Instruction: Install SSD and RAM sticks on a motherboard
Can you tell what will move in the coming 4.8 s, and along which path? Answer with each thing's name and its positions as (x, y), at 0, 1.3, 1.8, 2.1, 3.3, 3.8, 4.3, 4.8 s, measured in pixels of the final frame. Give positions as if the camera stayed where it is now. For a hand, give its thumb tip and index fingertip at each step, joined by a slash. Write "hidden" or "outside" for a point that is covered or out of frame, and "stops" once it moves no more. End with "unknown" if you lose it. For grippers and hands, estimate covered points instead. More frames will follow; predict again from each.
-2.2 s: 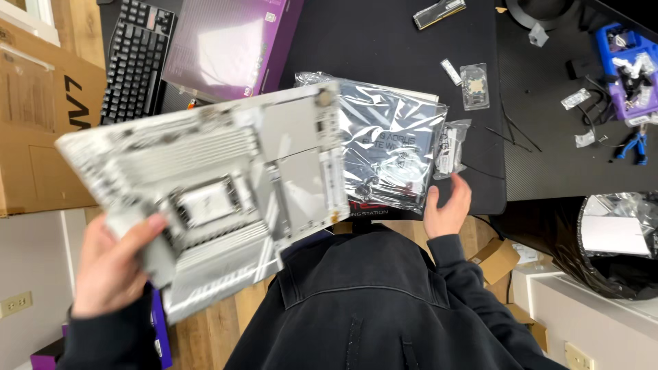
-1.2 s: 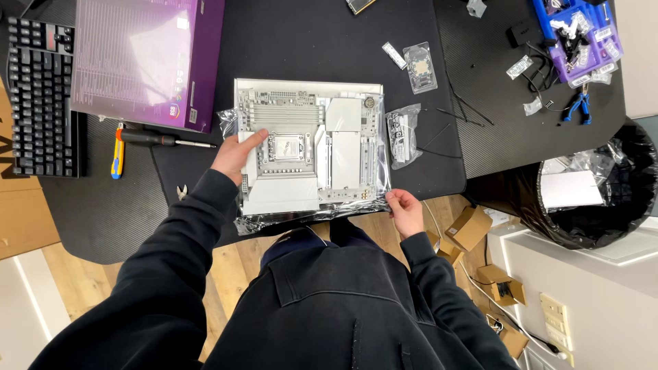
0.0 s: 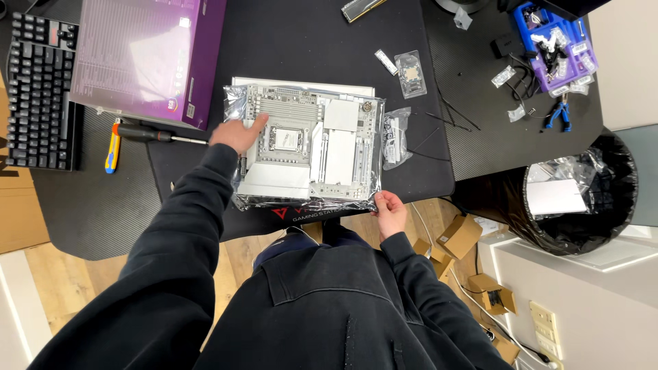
white motherboard: (308, 146) (307, 142) (304, 144) (307, 141) (306, 121) stops
silver anti-static bag: (306, 149) (308, 144) (303, 147) (307, 146) (301, 123) stops
flat white box: (304, 137) (304, 137) (298, 136) (303, 132) (310, 114) (315, 122) stops
silver M.2 heatsink with blue film: (318, 147) (313, 144) (312, 148) (314, 145) (308, 132) (302, 132) stops
left hand: (269, 114)/(243, 133) (258, 121)/(242, 126) (226, 188)/(243, 194) (223, 182)/(237, 191) (216, 100)/(231, 112) (216, 80)/(242, 94) (238, 208)/(237, 207) (277, 148)/(268, 136)
right hand: (379, 194)/(379, 193) (380, 191)/(380, 192) (384, 131)/(386, 132) (386, 128)/(387, 129) (372, 149)/(385, 149) (353, 173)/(366, 172) (360, 179)/(368, 174) (361, 160)/(363, 150)

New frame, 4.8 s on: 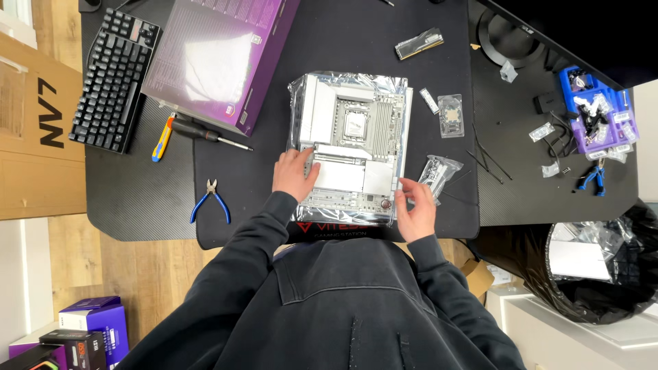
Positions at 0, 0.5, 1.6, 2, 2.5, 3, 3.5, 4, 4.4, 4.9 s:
blue M.2 SSD with white label: (429, 100) (429, 100) (429, 100) (429, 100) (426, 99) (449, 103) (342, 187) (303, 203) (315, 215) (402, 245)
silver M.2 heatsink with blue film: (342, 152) (336, 149) (415, 148) (410, 145) (416, 144) stops
left hand: (317, 165)/(310, 152) (322, 168)/(315, 151) (285, 197)/(291, 193) (279, 212)/(284, 209) (270, 245)/(275, 240) (284, 225)/(289, 221) (335, 210)/(333, 174) (305, 212)/(304, 212) (231, 180)/(232, 183) (385, 135)/(375, 132)
right hand: (398, 191)/(401, 182) (336, 157)/(336, 145) (416, 146)/(418, 143) (418, 144)/(420, 142) (425, 112)/(433, 104) (443, 112)/(452, 117) (352, 197)/(353, 195) (312, 212)/(314, 211) (327, 221)/(329, 221) (399, 251)/(401, 253)

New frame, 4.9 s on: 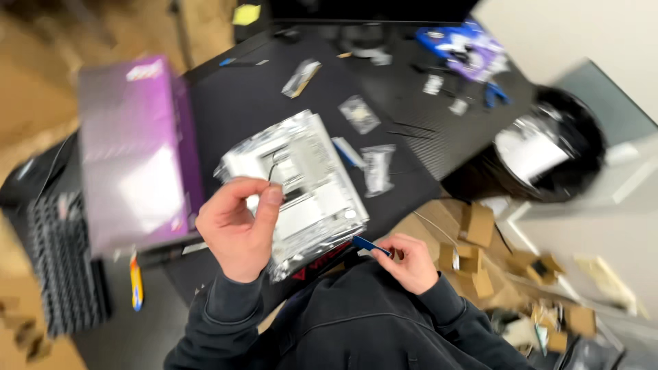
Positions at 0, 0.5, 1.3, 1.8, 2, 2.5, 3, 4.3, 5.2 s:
blue M.2 SSD with white label: (369, 246) (461, 288) (319, 285) (292, 302) (280, 303) (273, 312) (264, 322) (265, 314) (263, 317)
left hand: (278, 186)/(271, 188) (552, 184)/(530, 155) (319, 295)/(319, 295) (293, 319)/(287, 312) (283, 321)/(279, 316) (275, 326)/(274, 322) (267, 333)/(272, 332) (265, 326)/(271, 325) (263, 329)/(270, 329)
right hand: (373, 251)/(376, 251) (466, 296)/(463, 302) (323, 284)/(325, 280) (279, 255)/(278, 244) (283, 209)/(275, 208) (283, 203)/(277, 205) (277, 205)/(277, 205) (300, 193)/(296, 190) (298, 193)/(296, 191)

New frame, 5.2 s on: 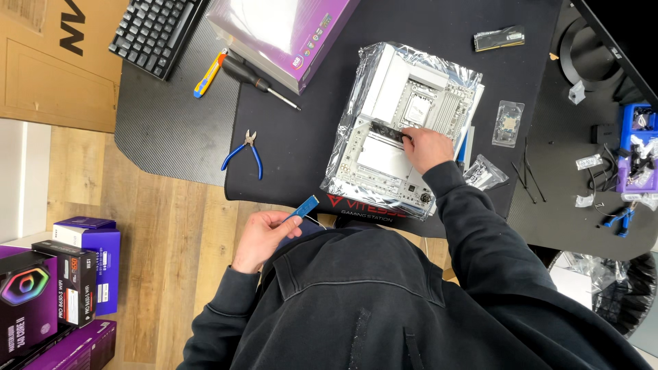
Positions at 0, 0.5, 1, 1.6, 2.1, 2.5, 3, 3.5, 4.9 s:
right hand: (406, 139)/(404, 135) (405, 137)/(406, 134) (406, 135)/(405, 133) (407, 137)/(408, 140) (419, 142)/(420, 140) (416, 144)/(414, 138) (413, 143)/(413, 139) (412, 142)/(413, 142) (416, 140)/(416, 137)

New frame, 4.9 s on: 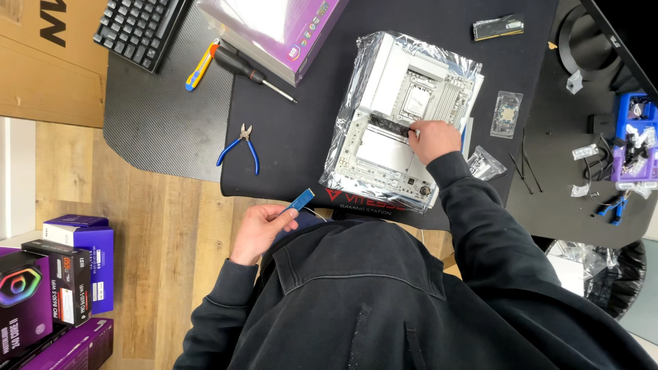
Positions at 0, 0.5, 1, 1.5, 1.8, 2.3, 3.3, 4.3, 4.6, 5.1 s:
blue M.2 SSD with white label: (299, 201) (299, 204) (299, 205) (300, 203) (349, 195) (517, 243) (546, 263) (409, 161) (403, 129) (405, 124)
clear protective film strip: (390, 125) (391, 126) (390, 125) (448, 132) (505, 216) (587, 320) hidden hidden hidden hidden
left hand: (295, 211)/(297, 215) (294, 213)/(297, 217) (294, 215)/(296, 219) (295, 213)/(298, 217) (341, 206)/(342, 212) (509, 246)/(500, 255) (545, 268)/(558, 263) (400, 166)/(401, 154) (394, 133)/(397, 122) (396, 125)/(401, 115)
right hand: (414, 133)/(413, 130) (414, 133)/(413, 132) (405, 125)/(404, 126) (457, 127)/(456, 136) (504, 225)/(513, 245) (583, 321)/(581, 333) (540, 289)/(543, 251) (455, 191)/(463, 171) (438, 172)/(445, 158) (435, 159)/(439, 143)

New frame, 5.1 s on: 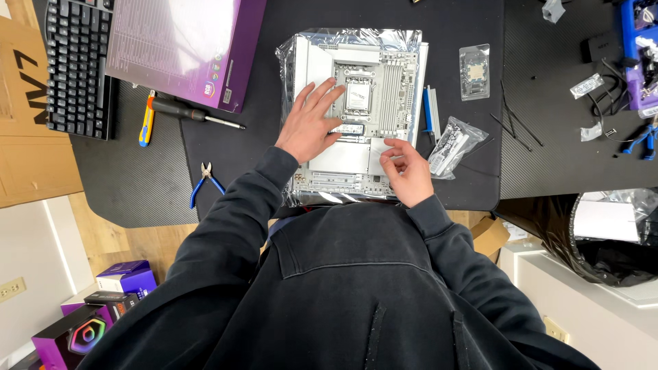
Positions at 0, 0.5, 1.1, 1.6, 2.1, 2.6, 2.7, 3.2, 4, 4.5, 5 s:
left hand: (338, 134)/(339, 122) (337, 133)/(338, 122) (338, 134)/(338, 124) (338, 134)/(337, 125) (339, 135)/(339, 127) (343, 133)/(343, 125) (342, 133)/(342, 124) (298, 146)/(298, 147) (309, 156)/(307, 158) (294, 167)/(295, 169) (289, 176)/(290, 179)
right hand: (385, 159)/(387, 141) (382, 156)/(383, 138) (372, 148)/(374, 132) (368, 150)/(370, 133) (367, 150)/(368, 135) (365, 158)/(368, 134) (365, 157)/(368, 134) (349, 155)/(335, 130) (353, 159)/(340, 129) (443, 166)/(447, 158) (439, 138)/(447, 137)

